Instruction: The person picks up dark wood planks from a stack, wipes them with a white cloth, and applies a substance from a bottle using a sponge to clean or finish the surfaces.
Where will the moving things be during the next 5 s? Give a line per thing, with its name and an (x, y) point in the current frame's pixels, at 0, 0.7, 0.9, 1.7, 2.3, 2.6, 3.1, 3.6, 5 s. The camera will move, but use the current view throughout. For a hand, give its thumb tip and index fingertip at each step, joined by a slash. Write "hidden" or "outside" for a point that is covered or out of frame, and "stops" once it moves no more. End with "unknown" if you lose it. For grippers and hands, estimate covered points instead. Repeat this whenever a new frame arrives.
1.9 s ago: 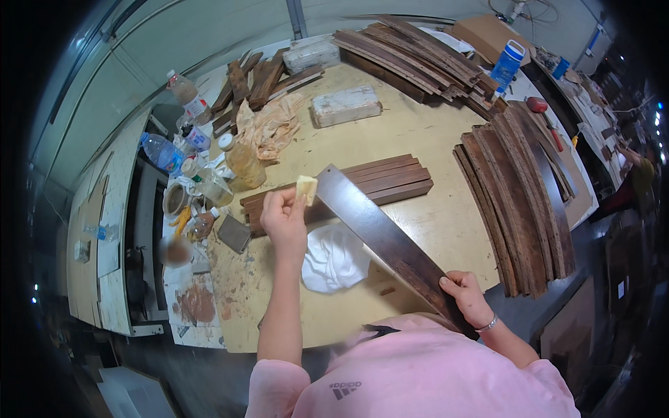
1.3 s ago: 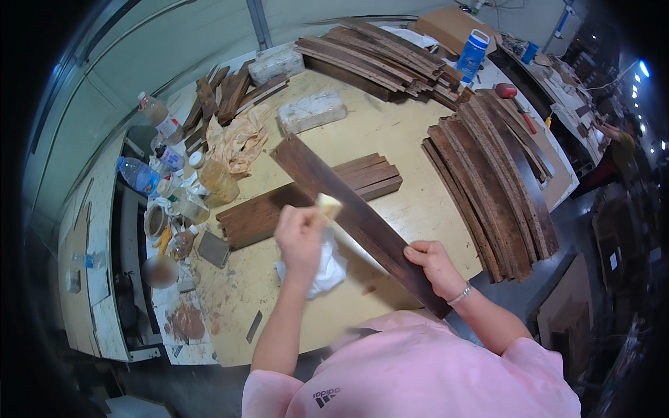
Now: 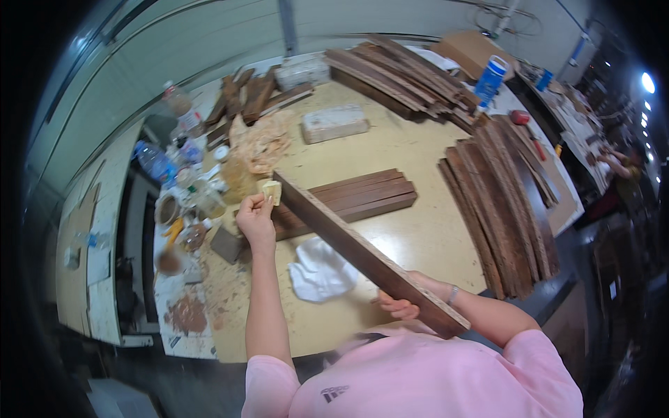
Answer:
dark curved wood plank: (366, 256) (381, 219) (394, 211) (405, 209) (379, 238) (381, 222) (349, 226) (338, 224) (322, 214)
white cloth: (322, 270) (322, 270) (344, 256) (415, 264) (321, 241) stops
small yellow sponge: (271, 192) (213, 302) (213, 302) (213, 302) (213, 302) (212, 299) (211, 304) (178, 303) (301, 252)
left hand: (272, 199)/(268, 198) (287, 287)/(268, 264) (336, 271)/(326, 247) (407, 273)/(415, 261) (313, 260)/(301, 242) (222, 306)/(219, 302) (210, 308)/(203, 304) (180, 309)/(178, 306) (301, 268)/(303, 256)
right hand: (389, 273)/(389, 299) (409, 234)/(376, 242) (417, 219)/(385, 231) (417, 212)/(392, 226) (396, 225)/(369, 246) (410, 228)/(383, 251) (382, 227)/(357, 254) (366, 225)/(335, 252) (344, 225)/(330, 242)

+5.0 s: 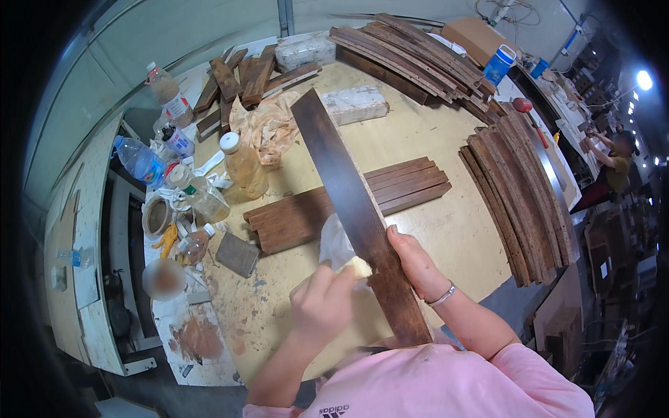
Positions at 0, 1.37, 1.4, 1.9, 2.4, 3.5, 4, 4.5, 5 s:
dark curved wood plank: (359, 214) (389, 220) (394, 220) (439, 232) (456, 229) (450, 271) (458, 253) (514, 184) (527, 208)
white cloth: (339, 243) (339, 243) (339, 243) (353, 241) (434, 234) (348, 204) (372, 258) stops
small yellow sponge: (359, 269) (205, 339) stops
left hand: (347, 283)/(352, 270) (202, 342)/(193, 338) (202, 339)/(191, 335) (375, 262)/(379, 242) (463, 276)/(479, 262) (365, 174)/(355, 166) (389, 256)/(384, 251) (398, 274)/(393, 267) (395, 275)/(394, 269)
right hand: (388, 227)/(369, 246) (421, 226)/(388, 247) (423, 226)/(390, 247) (463, 231)/(429, 247) (474, 231)/(451, 248) (488, 273)/(469, 294) (499, 274)/(475, 288) (528, 240)/(535, 214) (505, 235)/(509, 222)

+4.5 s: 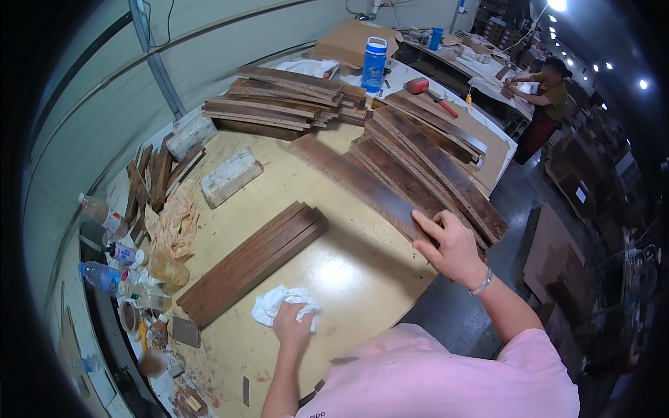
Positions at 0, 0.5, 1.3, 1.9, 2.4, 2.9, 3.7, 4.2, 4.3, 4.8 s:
dark curved wood plank: (376, 195) (424, 202) (424, 202) (424, 202) (425, 205) (422, 206) (417, 194) stops
left hand: (312, 313)/(306, 307) (311, 314)/(306, 309) (304, 313)/(302, 306) (302, 316)/(300, 308) (302, 314)/(300, 307) (301, 314)/(300, 307) (312, 308)/(306, 302) (324, 305)/(315, 298) (325, 303)/(314, 298) (324, 309)/(314, 303)
right hand: (416, 246)/(416, 215) (398, 245)/(395, 232) (347, 315)/(345, 310) (445, 288)/(449, 289) (478, 249)/(477, 249) (488, 259)/(482, 260) (356, 310)/(347, 299) (314, 278)/(280, 248) (295, 265)/(258, 234) (280, 263)/(252, 234)

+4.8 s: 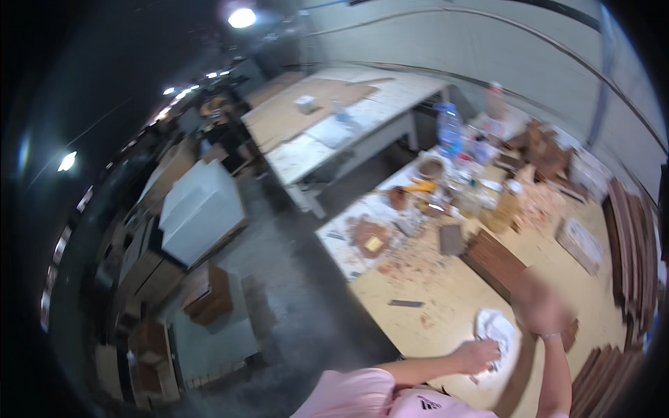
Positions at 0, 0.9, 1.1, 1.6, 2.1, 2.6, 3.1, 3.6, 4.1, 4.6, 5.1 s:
white cloth: (494, 338) (488, 339) (453, 317) (473, 305) (477, 309) (486, 302) (481, 311) (481, 301) (468, 316) (461, 287) (472, 292)
white-capped bottle of amber liquid: (506, 207) (506, 207) (506, 207) (506, 207) (506, 207) (506, 207) (506, 207) (506, 207) (506, 207) (496, 208) (531, 232)
left hand: (488, 367)/(495, 357) (474, 366)/(484, 360) (452, 339)/(458, 332) (463, 285)/(471, 287) (460, 278)/(469, 281) (459, 278)/(467, 263) (466, 297)/(471, 292) (478, 305)/(482, 300) (459, 301)/(470, 291) (467, 245)/(467, 225) (482, 245)/(485, 232)
right hand: (522, 317)/(543, 283) (521, 315)/(543, 284) (516, 319)/(538, 286) (497, 318)/(514, 287) (496, 301)/(498, 299) (515, 307)/(517, 304) (503, 303)/(507, 303) (488, 309)/(496, 300) (495, 275)/(494, 262) (490, 202)/(498, 197) (500, 242)/(502, 238)

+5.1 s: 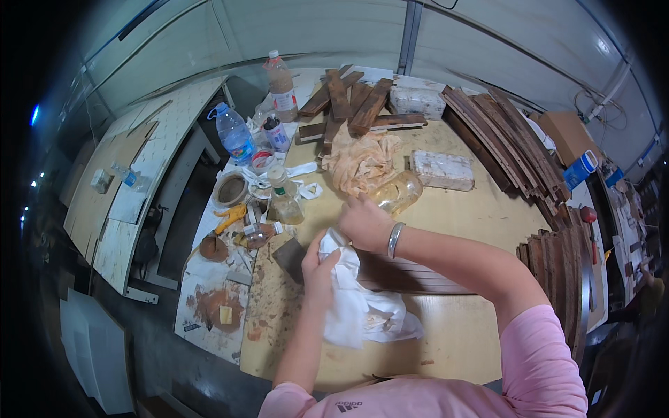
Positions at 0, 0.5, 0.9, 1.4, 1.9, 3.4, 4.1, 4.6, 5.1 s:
dark curved wood plank: hidden hidden hidden hidden hidden (414, 287) (420, 298) (404, 318) (443, 318)
stack of dark wood planks: (406, 272) (406, 272) (406, 272) (417, 272) (416, 272) (416, 274) (422, 263) stops
white cloth: (358, 303) (352, 304) (339, 312) (334, 313) (334, 312) (326, 315) (365, 343) (372, 345) (371, 286)
white-capped bottle of amber liquid: (385, 201) (369, 211) (362, 203) (370, 203) stops
left hand: (336, 251)/(330, 231) (322, 256)/(322, 239) (334, 261)/(344, 249) (332, 261)/(345, 252) (333, 262)/(344, 250) (323, 257)/(327, 242) (368, 338)/(373, 318) (413, 342)/(420, 317) (371, 257)/(363, 231)
right hand: (354, 231)/(354, 225) (342, 216)/(346, 207) (352, 201)/(365, 177) (396, 259)/(409, 256) (395, 259)/(409, 258) (501, 262)/(498, 257) (452, 302)/(459, 297) (426, 324)/(431, 329) (466, 340)/(461, 350)

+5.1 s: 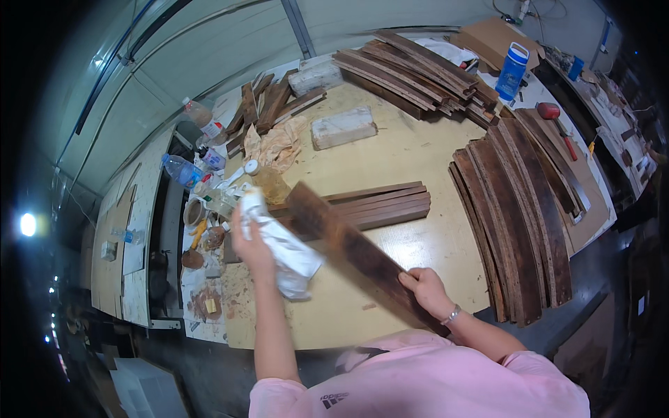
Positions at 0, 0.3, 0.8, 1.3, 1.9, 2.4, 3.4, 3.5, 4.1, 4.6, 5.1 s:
dark curved wood plank: (366, 259) (387, 220) (392, 203) (430, 207) (351, 233) (365, 242) (422, 181) (423, 187) (363, 242) (343, 271) (396, 200)
white cloth: (280, 246) (354, 282) (331, 279) (344, 271) stops
small yellow sponge: (210, 305) (210, 305) (210, 305) (213, 307) (234, 262) (289, 204) (363, 305) (356, 300) (361, 260) (249, 208) (212, 306)
left hand: (263, 221)/(252, 204) (395, 303)/(405, 290) (349, 294)/(359, 282) (217, 306)/(210, 302) (243, 269)/(236, 266) (294, 212)/(289, 211) (365, 314)/(363, 302) (364, 312)/(362, 299) (359, 260)/(356, 252) (257, 211)/(251, 209) (223, 303)/(212, 295)
right hand: (399, 277)/(403, 288) (409, 244)/(401, 253) (403, 230)/(399, 237) (424, 236)/(420, 228) (374, 274)/(375, 276) (394, 290)/(400, 293) (423, 174)/(408, 191) (419, 179)/(405, 196) (357, 242)/(352, 263) (369, 283)/(371, 301) (405, 251)/(400, 232)

